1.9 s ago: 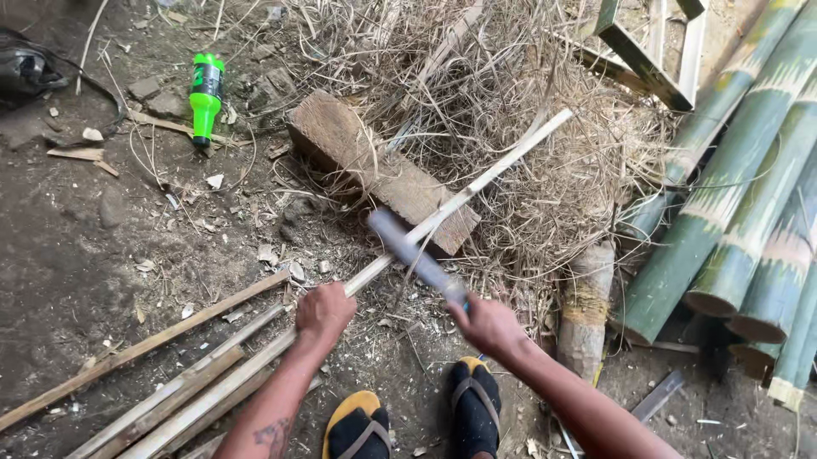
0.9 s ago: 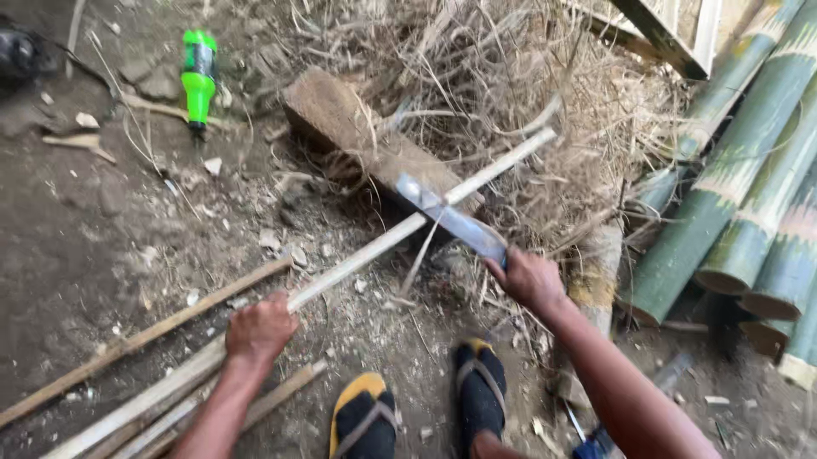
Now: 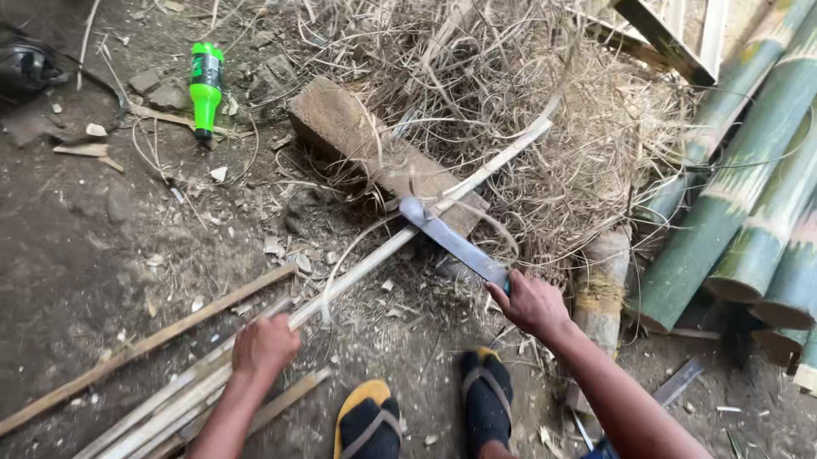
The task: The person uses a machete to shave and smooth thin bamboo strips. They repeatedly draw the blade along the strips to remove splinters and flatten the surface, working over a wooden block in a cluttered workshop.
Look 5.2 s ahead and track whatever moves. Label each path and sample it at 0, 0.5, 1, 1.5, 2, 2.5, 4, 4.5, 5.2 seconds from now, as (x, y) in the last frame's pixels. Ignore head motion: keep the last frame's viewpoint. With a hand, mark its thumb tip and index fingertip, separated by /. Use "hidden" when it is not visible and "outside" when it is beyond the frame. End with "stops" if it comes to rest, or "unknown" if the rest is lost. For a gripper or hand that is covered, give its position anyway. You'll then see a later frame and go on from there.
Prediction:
machete: (465, 251) (426, 271) (434, 250) (481, 229) (419, 278) (470, 235) (452, 254) (522, 263) (509, 254)
long pale bamboo strip: (313, 306) (322, 307) (303, 302) (268, 334) (305, 313) (277, 296) (280, 286) (356, 286) (404, 244)
left hand: (282, 328)/(276, 338) (321, 309)/(320, 306) (296, 309)/(289, 316) (267, 341)/(262, 340) (344, 289)/(340, 292) (335, 264)/(323, 273) (298, 277)/(287, 282) (391, 256)/(368, 216) (420, 247)/(412, 226)
right hand: (486, 277)/(511, 282) (473, 298)/(488, 285) (469, 286)/(488, 290) (488, 281)/(510, 287) (457, 303)/(478, 304) (474, 271)/(493, 296) (448, 299)/(452, 305) (497, 306)/(495, 312) (489, 286)/(491, 299)

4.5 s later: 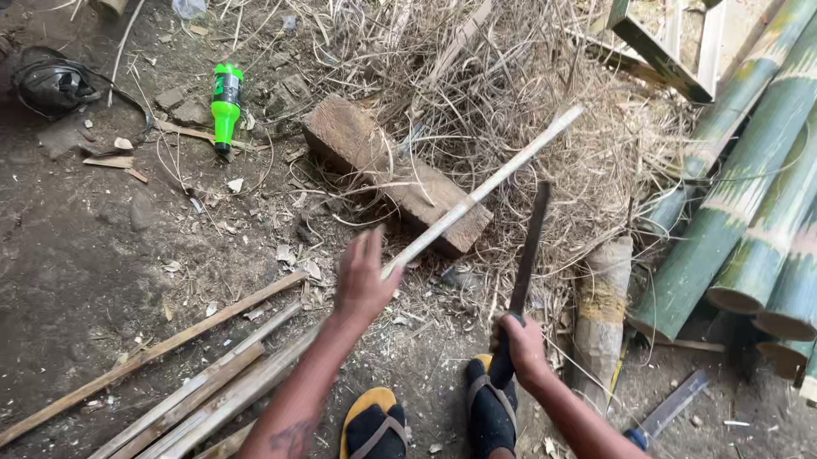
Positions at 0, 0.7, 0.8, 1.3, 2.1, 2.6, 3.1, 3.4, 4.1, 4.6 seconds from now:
machete: (525, 274) (512, 265) (510, 267) (503, 256) (413, 309) (470, 251) (476, 239) (473, 250) (497, 229) (503, 231)
long pale bamboo strip: (364, 293) (411, 254) (421, 252) (412, 261) (409, 269) (422, 260) (416, 253) (415, 256) (408, 254) (412, 263)
left hand: (398, 265)/(377, 227) (426, 257)/(419, 237) (436, 256)/(428, 229) (372, 321)/(360, 327) (375, 311)/(367, 327) (371, 313)/(367, 319) (353, 336)/(342, 347) (345, 334)/(337, 344) (351, 306)/(335, 308) (351, 323)/(343, 335)
right hand: (500, 316)/(498, 322) (493, 296)/(495, 309) (490, 297)/(495, 311) (497, 290)/(510, 306) (447, 329)/(474, 336) (480, 289)/(498, 307) (497, 267)/(520, 294) (486, 279)/(516, 283) (516, 262)/(533, 286) (517, 262)/(537, 294)

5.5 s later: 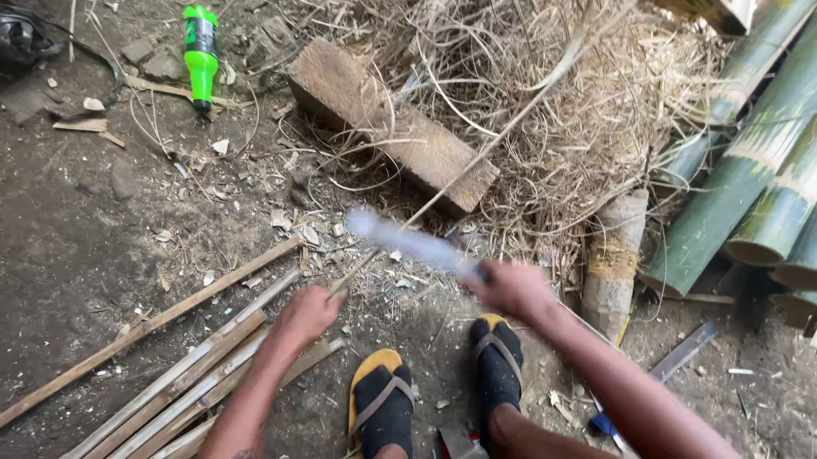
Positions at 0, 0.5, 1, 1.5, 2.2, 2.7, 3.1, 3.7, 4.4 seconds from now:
machete: (429, 251) (496, 205) (487, 200) (521, 182) (437, 260) (446, 225) (467, 205) (411, 272) (519, 177)
long pale bamboo strip: (402, 227) (424, 230) (383, 241) (371, 252) (391, 242) (395, 236) (389, 242) (395, 236) (348, 257)
left hand: (339, 297)/(334, 316) (387, 261)/(384, 245) (325, 302)/(313, 315) (294, 327)/(291, 335) (314, 316)/(306, 335) (359, 282)/(356, 281) (347, 290)/(343, 309) (344, 276)/(343, 293) (285, 306)/(281, 319)
right hand: (462, 282)/(483, 274) (507, 252)/(522, 273) (499, 238)/(519, 257) (535, 214)/(553, 233) (471, 279)/(493, 267) (466, 273)/(486, 281) (485, 243)/(505, 259) (448, 287)/(470, 283) (534, 205)/(559, 237)

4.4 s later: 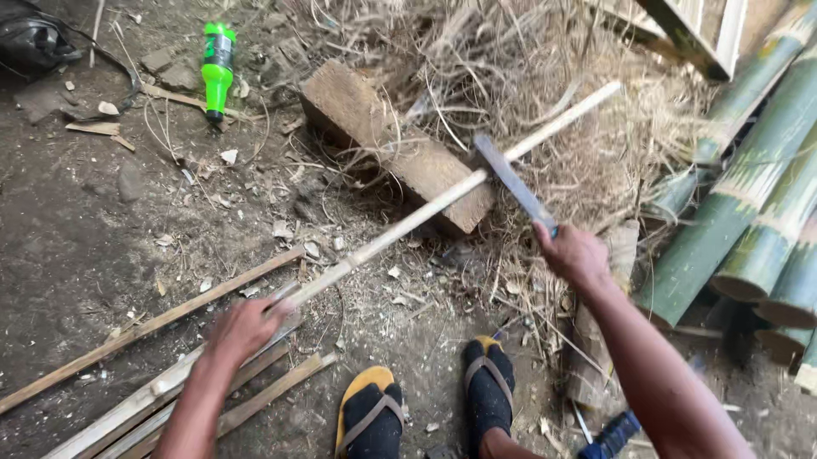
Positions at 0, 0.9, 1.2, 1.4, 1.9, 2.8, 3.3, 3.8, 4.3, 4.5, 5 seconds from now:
machete: (523, 195) (436, 241) (546, 183) (420, 266) (442, 259) (455, 230) (475, 238) (415, 285) (505, 208) (463, 245) (554, 234)
long pale bamboo strip: (351, 263) (330, 278) (314, 280) (337, 280) (320, 286) (332, 279) (302, 286) (334, 286) (302, 306) (297, 311) (351, 224)
left hand: (286, 307)/(279, 321) (337, 276)/(339, 291) (308, 296)/(317, 305) (347, 275)/(341, 293) (321, 293)/(306, 306) (339, 282)/(336, 286) (299, 290)/(296, 298) (354, 286)/(349, 301) (313, 301)/(305, 320) (299, 316)/(291, 334) (331, 288)/(324, 280)
right hand: (537, 223)/(560, 256) (474, 268)/(493, 264) (544, 224)/(565, 247) (460, 296)/(478, 295) (482, 282)/(503, 286) (477, 270)/(496, 284) (511, 257)/(535, 259) (455, 299)/(478, 301) (502, 250)/(521, 265) (512, 253)/(528, 252) (569, 267)/(591, 305)

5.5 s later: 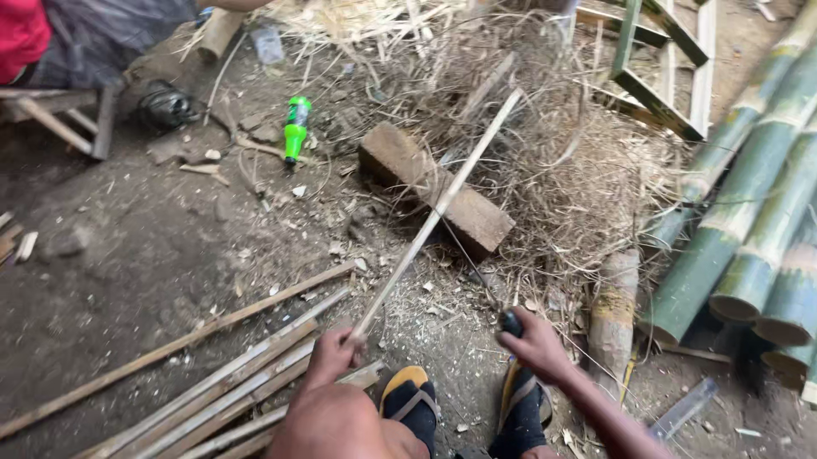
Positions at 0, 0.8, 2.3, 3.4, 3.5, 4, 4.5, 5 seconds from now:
machete: (483, 280) (473, 293) (458, 296) (497, 256) (481, 261) (477, 257) (500, 247) (513, 277)
long pale bamboo strip: (389, 284) (388, 122) (335, 238) (381, 143) (382, 143) (395, 126) (362, 116) (391, 142)
left hand: (364, 340)/(363, 343) (398, 99)/(417, 125) (342, 203)/(360, 232) (399, 114)/(411, 153) (409, 110)/(416, 147) (424, 108)/(421, 143) (385, 101)/(392, 135) (386, 142)/(420, 157)
right hand: (496, 336)/(501, 330) (469, 336)/(485, 332) (461, 330)/(471, 335) (495, 308)/(499, 315) (490, 304)/(492, 309) (490, 310)/(492, 308) (496, 300)/(503, 300) (508, 317)/(509, 321)

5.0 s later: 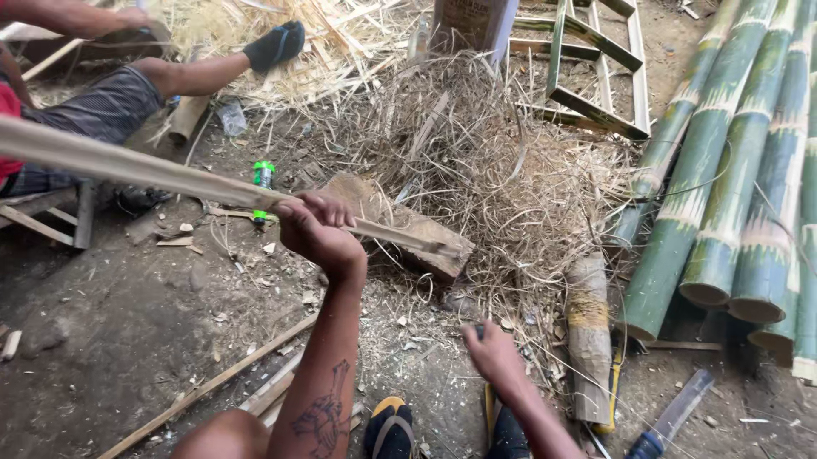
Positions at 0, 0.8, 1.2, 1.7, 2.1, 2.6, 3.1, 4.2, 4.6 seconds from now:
machete: (466, 300) (466, 285) (461, 304) (438, 293) (458, 284) (470, 293) (444, 275) (444, 265) (440, 268)
long pale bamboo strip: (283, 204) (264, 218) (295, 214) (292, 215) (272, 206) (316, 163) (322, 163) (332, 175) (295, 186)
left hand: (275, 206)/(318, 211) (263, 212)/(302, 221) (319, 187)/(337, 223) (306, 188)/(328, 224) (279, 178)/(304, 206) (332, 171)/(355, 186) (327, 161)/(355, 183) (337, 177)/(368, 194) (292, 181)/(328, 195)
right hand: (465, 340)/(469, 344) (468, 321)/(477, 324) (466, 340)/(471, 341) (460, 333)/(459, 334) (474, 324)/(487, 320) (471, 346)/(481, 353) (461, 325)/(469, 323) (463, 328)/(469, 324) (463, 321)/(467, 320)

